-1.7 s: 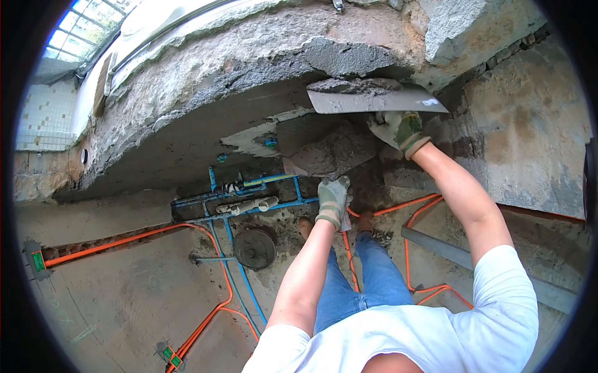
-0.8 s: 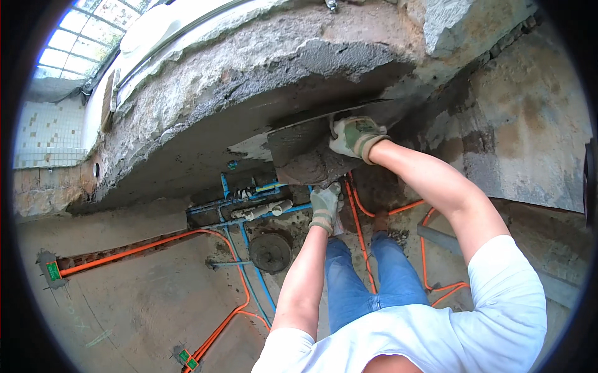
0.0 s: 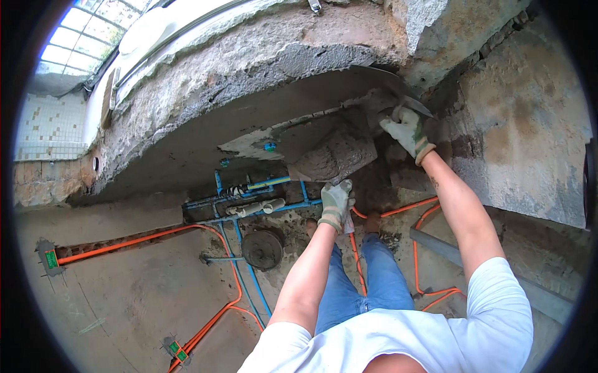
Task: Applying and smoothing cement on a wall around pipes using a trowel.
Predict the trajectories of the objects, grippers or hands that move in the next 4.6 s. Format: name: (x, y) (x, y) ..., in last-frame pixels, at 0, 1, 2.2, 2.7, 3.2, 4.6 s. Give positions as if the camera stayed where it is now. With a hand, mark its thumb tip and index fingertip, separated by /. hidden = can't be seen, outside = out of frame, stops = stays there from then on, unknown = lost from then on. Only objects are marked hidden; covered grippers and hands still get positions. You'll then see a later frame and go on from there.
long steel plastering trowel: (392, 95) (353, 167) (311, 159) (274, 133) (294, 154) (294, 113)
square mortar hawk board: (329, 149) (285, 136) (258, 176) (275, 166) (267, 188) (292, 181)
left hand: (349, 181)/(346, 183) (318, 194)/(324, 191) (290, 204)/(293, 204) (295, 200)/(296, 197) (291, 196)/(293, 195) (311, 210)/(310, 210)
right hand: (382, 119)/(393, 123) (356, 201)/(364, 182) (304, 163)/(306, 147) (277, 154)/(288, 148) (292, 161)/(294, 150) (294, 142)/(306, 141)

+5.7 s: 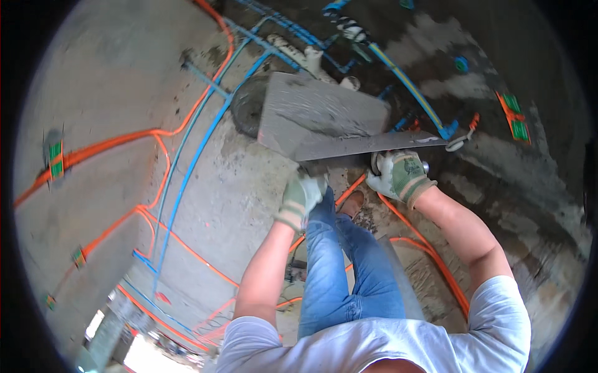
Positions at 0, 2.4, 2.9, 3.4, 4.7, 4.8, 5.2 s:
long steel plastering trowel: (370, 146) (355, 83) (439, 125) (474, 117) (487, 66) (494, 59) (540, 116)
square mortar hawk board: (320, 114) (316, 90) (386, 95) (415, 84) (440, 78) (436, 78) (431, 75)
left hand: (325, 183)/(326, 176) (351, 123)/(351, 116) (381, 137)/(378, 138) (405, 117)/(404, 121) (417, 104)/(415, 101) stops
right hand: (372, 174)/(384, 174) (348, 123)/(356, 110) (437, 138)/(440, 124) (467, 123)/(474, 115) (458, 73)/(461, 69) (462, 67)/(462, 66) (513, 113)/(514, 116)

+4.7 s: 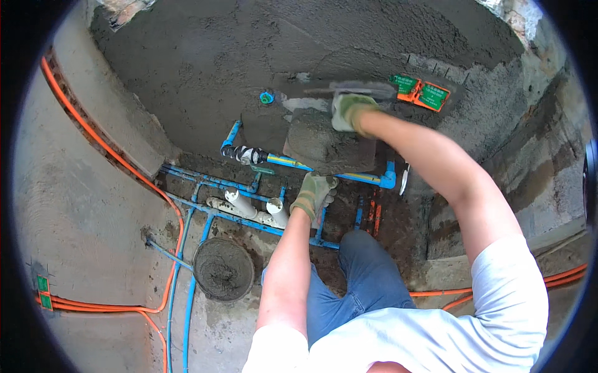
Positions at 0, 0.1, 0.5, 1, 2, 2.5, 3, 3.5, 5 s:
long steel plastering trowel: (349, 90) (343, 76) (405, 58) (347, 168) (380, 158) (347, 135) (327, 114) (329, 74) (356, 69)
square mortar hawk board: (329, 143) (327, 145) (319, 147) (307, 135) (304, 154) (267, 159) (231, 163) (234, 159) (285, 154)
left hand: (330, 183)/(327, 182) (333, 183)/(330, 182) (328, 184)/(326, 184) (319, 185)/(318, 190) (324, 203)/(323, 208) (298, 195)/(298, 199) (267, 189)/(262, 186) (267, 181)/(267, 181) (309, 189)/(310, 191)
right hand: (336, 122)/(338, 117) (330, 113)/(333, 113) (389, 89)/(396, 92) (358, 197)/(362, 190) (380, 169)/(375, 155) (348, 153)/(347, 138) (318, 139)/(322, 138) (323, 112)/(326, 110) (362, 113)/(363, 113)

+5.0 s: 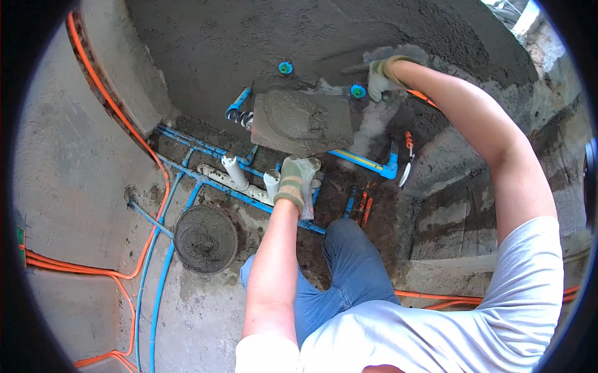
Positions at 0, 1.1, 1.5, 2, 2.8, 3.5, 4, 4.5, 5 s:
long steel plastering trowel: (388, 58) (448, 129) (475, 116) (469, 66) (463, 144) (483, 149) (482, 118) (520, 112) (497, 130)
square mortar hawk board: (302, 122) (378, 135) (438, 180) (416, 144) (419, 147) (420, 141) (440, 170) (446, 153) (440, 148)
left hand: (320, 162)/(320, 164) (383, 177)/(382, 181) (410, 206)/(409, 206) (416, 183)/(416, 184) (426, 185)/(423, 189) (415, 186)/(417, 192) (434, 206)/(432, 207) (439, 190)/(437, 193) (440, 188)/(437, 191)
right hand: (384, 99)/(385, 100) (429, 165)/(435, 164) (464, 138)/(464, 132) (457, 95)/(456, 89) (451, 172)/(453, 169) (465, 182)/(464, 175) (477, 142)/(480, 139) (501, 117)/(498, 116) (480, 154)/(480, 152)

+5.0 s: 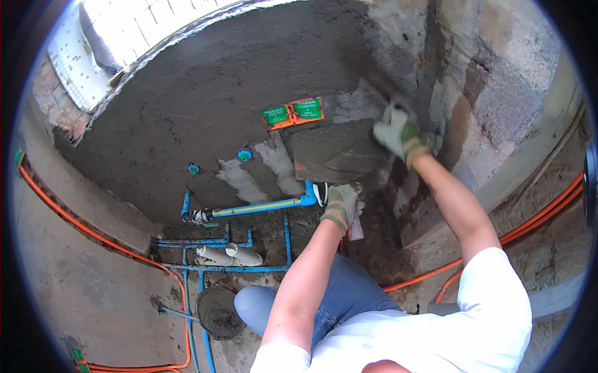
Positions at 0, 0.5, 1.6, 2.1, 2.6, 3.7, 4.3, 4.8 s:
long steel plastering trowel: (385, 89) (334, 53) (338, 163) (357, 163) (366, 168) (330, 6) outside (366, 157)
square mortar hawk board: (338, 151) (338, 155) (310, 191) (334, 198) (308, 114) (298, 156) (324, 156) (337, 155)
left hand: (361, 184)/(359, 189) (359, 183)/(359, 184) (343, 213)/(342, 208) (341, 224)/(344, 221) (351, 195)/(349, 183) (334, 202)/(334, 191) (358, 195)/(355, 194) (375, 176)/(375, 179)
right hand: (380, 126)/(384, 122) (316, 84)/(318, 81) (354, 197)/(353, 184) (370, 190)/(371, 185) (379, 182)/(376, 190) (330, 14)/(332, 17) outside (379, 141)/(376, 143)

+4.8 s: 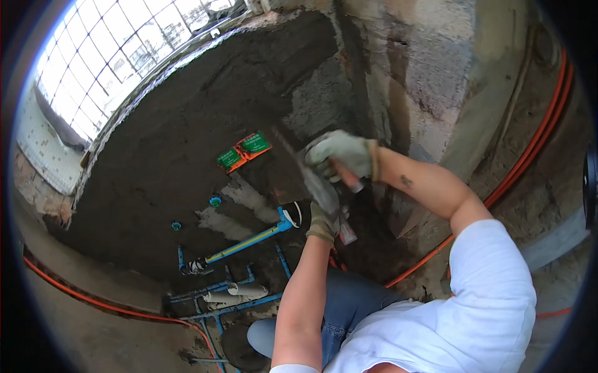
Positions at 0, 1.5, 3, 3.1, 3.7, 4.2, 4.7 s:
long steel plastering trowel: (308, 175) (222, 296) (212, 322) (209, 315) (212, 190) (325, 241) (337, 213)
square mortar hawk board: (290, 177) outside (222, 356) (188, 327) (217, 236) (223, 209) (254, 209)
left hand: (332, 185)/(334, 188) outside (255, 362)/(260, 362) (232, 343)/(235, 342) (258, 254)/(260, 255) (251, 249)/(254, 249) (293, 244)/(292, 244)
right hand: (316, 155)/(313, 158) (246, 294)/(250, 295) (241, 334)/(246, 325) (235, 318)/(238, 305) (224, 194)/(218, 197) (343, 218)/(329, 223) (365, 184)/(344, 181)

